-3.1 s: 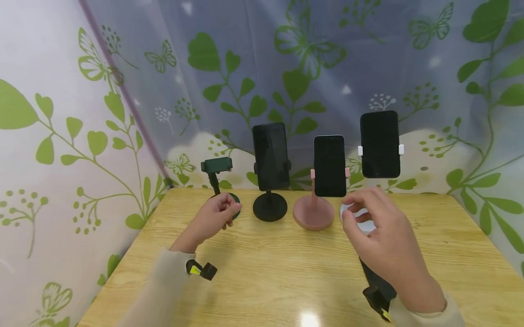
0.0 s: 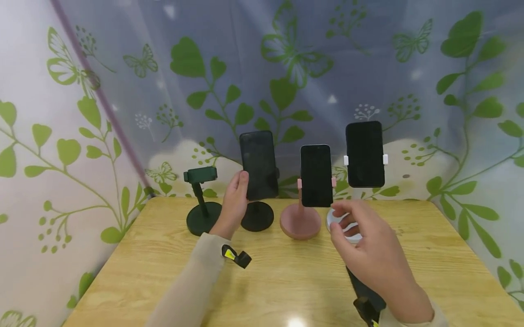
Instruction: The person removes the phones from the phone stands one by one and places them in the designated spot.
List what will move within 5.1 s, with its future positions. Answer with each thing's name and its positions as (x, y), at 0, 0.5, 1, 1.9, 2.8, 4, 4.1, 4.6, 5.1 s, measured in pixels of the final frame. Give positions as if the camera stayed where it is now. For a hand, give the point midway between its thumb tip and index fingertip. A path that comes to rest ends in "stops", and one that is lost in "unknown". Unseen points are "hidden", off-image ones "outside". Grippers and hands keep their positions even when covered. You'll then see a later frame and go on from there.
large black smartphone: (259, 165) (251, 168) (239, 178) (256, 202) (296, 238) (297, 240) (295, 240) (295, 238) (298, 241)
black phone stand: (257, 207) (255, 213) (249, 234) (264, 264) (285, 292) (281, 293) (280, 293) (280, 292) (282, 298)
left hand: (247, 169) (244, 179) (227, 185) (249, 214) (281, 244) (275, 251) (275, 251) (280, 244) (282, 248)
right hand: (328, 213) (331, 209) (334, 207) (331, 211) (321, 227) (324, 253) (322, 253) (319, 250) (323, 253)

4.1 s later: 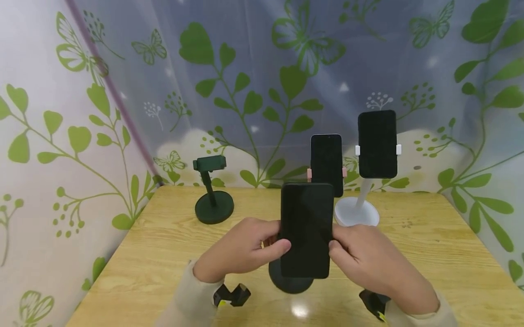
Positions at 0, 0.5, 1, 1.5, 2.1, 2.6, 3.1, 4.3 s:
left hand: (286, 241) (290, 234) (293, 237) (280, 246) (279, 249) (282, 250) (284, 251) (288, 252)
right hand: (333, 243) (330, 241) (334, 243) (334, 247) (335, 246) (334, 245) (335, 244) (288, 196)

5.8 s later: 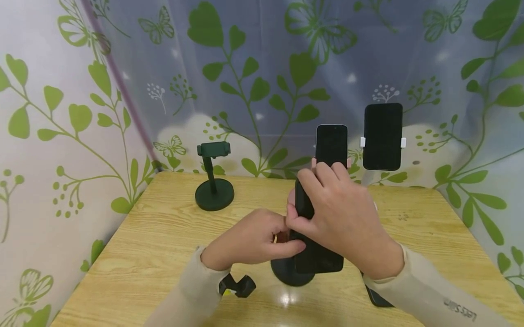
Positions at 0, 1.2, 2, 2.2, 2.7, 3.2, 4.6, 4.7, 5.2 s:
black phone stand: (289, 265) (289, 266) (287, 267) (286, 265) (289, 263) (290, 263) (295, 275) (296, 276) (292, 266)
left hand: (290, 244) (299, 235) (287, 244) (284, 243) (289, 239) (298, 233) (292, 237) (292, 238) (297, 235)

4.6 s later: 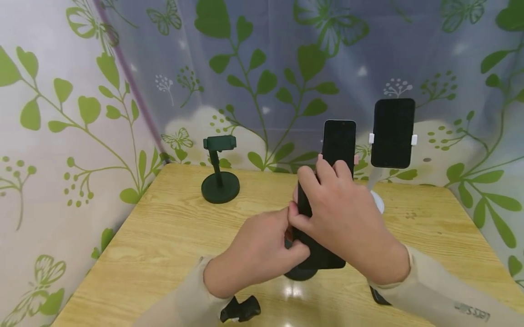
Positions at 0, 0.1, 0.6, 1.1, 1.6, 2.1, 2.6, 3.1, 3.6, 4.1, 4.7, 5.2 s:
large black smartphone: (320, 224) (321, 224) (321, 222) (320, 216) (320, 215) (320, 212) (314, 214) (314, 215) (310, 220) (297, 231) hidden (442, 257)
black phone stand: (300, 272) (300, 272) (296, 262) (297, 262) (296, 262) (295, 261) (293, 262) (292, 261) (290, 261) (288, 262) (300, 245) (305, 245)
left hand: (297, 234) (297, 235) (302, 232) (305, 231) (302, 233) (303, 233) (309, 228) (303, 232) (295, 233) (293, 223) (292, 228) (297, 230)
right hand: (303, 195) (303, 195) (306, 192) (305, 193) (307, 193) (308, 194) (304, 196) (303, 196) (299, 198) (296, 197) (385, 200) (419, 219)

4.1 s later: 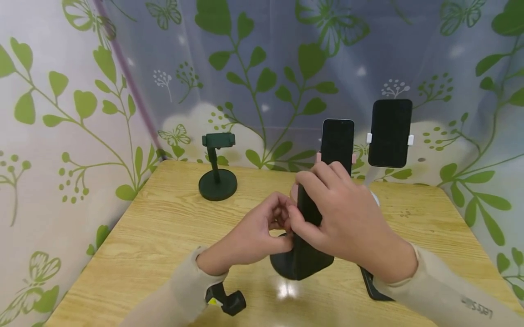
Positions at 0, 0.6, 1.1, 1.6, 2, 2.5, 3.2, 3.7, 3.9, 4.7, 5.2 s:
large black smartphone: (313, 227) (377, 248) (443, 253) (444, 271) (430, 270) (424, 272) (423, 271) (435, 259) stops
black phone stand: (287, 259) (299, 242) (305, 242) (306, 242) (306, 242) (304, 244) (302, 244) (302, 244) (303, 244) (305, 243) (302, 236)
left hand: (293, 221) (291, 225) (297, 228) (297, 228) (299, 234) (295, 233) (293, 231) (290, 230) (290, 230) (304, 230) (301, 217)
right hand: (297, 195) (385, 199) (414, 217) (402, 237) (392, 239) (389, 240) (387, 241) (391, 233) (387, 221) (350, 188) (349, 185)

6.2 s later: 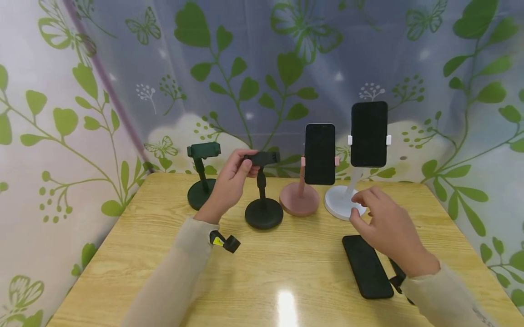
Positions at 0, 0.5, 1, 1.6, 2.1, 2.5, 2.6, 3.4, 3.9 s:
left hand: (255, 157) (251, 157) (253, 167) (249, 161) (268, 197) (276, 202) (277, 203) (278, 207) (281, 208)
right hand: (349, 205) (340, 208) (332, 204) (331, 198) (337, 196) (336, 190) (337, 189) (309, 128) (307, 137)

